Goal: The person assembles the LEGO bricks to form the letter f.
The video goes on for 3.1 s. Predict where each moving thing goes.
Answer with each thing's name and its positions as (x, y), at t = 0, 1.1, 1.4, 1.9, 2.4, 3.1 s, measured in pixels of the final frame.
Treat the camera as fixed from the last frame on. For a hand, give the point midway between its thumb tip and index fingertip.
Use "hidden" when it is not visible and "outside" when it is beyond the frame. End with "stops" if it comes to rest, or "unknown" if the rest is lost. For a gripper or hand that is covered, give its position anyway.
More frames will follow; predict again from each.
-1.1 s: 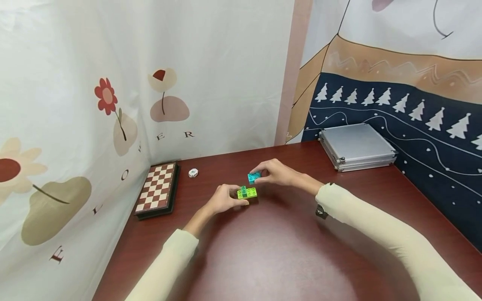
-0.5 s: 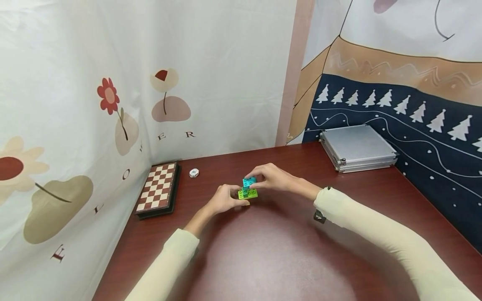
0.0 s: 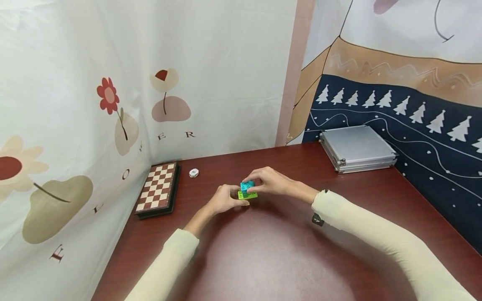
turquoise LEGO brick: (247, 186) (247, 187) (248, 188) (252, 180) (257, 175) (258, 177)
lime green and yellow LEGO assembly: (248, 196) (247, 196) (244, 196) (252, 191) (257, 184) (257, 185)
left hand: (241, 199) (241, 198) (240, 199) (245, 191) (247, 184) (248, 184)
right hand: (239, 188) (239, 190) (239, 191) (246, 181) (253, 179) (255, 180)

